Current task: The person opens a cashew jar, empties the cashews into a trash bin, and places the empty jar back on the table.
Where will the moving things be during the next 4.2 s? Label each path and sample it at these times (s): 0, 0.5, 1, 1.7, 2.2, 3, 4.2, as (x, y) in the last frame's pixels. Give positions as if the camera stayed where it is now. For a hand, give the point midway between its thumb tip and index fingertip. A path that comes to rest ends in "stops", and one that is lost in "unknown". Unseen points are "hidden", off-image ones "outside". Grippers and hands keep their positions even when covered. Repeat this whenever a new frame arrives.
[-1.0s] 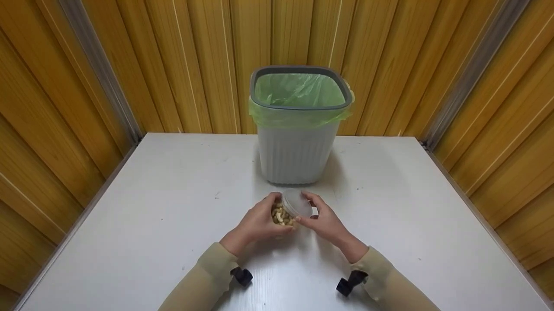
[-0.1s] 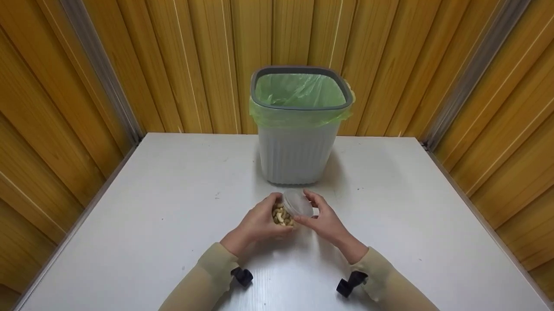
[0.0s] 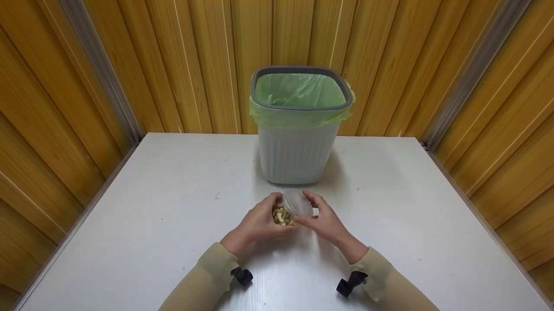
translucent round jar lid: (297, 204) (298, 204) (299, 204) (299, 205) (300, 206) (304, 203) (322, 191)
right hand: (303, 206) (303, 208) (304, 208) (306, 208) (306, 208) (309, 206) (327, 195)

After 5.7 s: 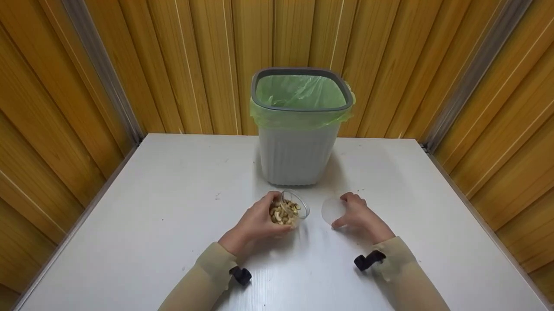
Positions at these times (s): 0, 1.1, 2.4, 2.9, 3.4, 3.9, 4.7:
clear cashew jar: (288, 211) (288, 211) (286, 209) (281, 200) (273, 191) (265, 173) (254, 151)
left hand: (293, 214) (292, 215) (291, 212) (286, 205) (278, 194) (271, 176) (259, 154)
right hand: (341, 216) (342, 219) (344, 213) (355, 186) (364, 160) (367, 139) (364, 108)

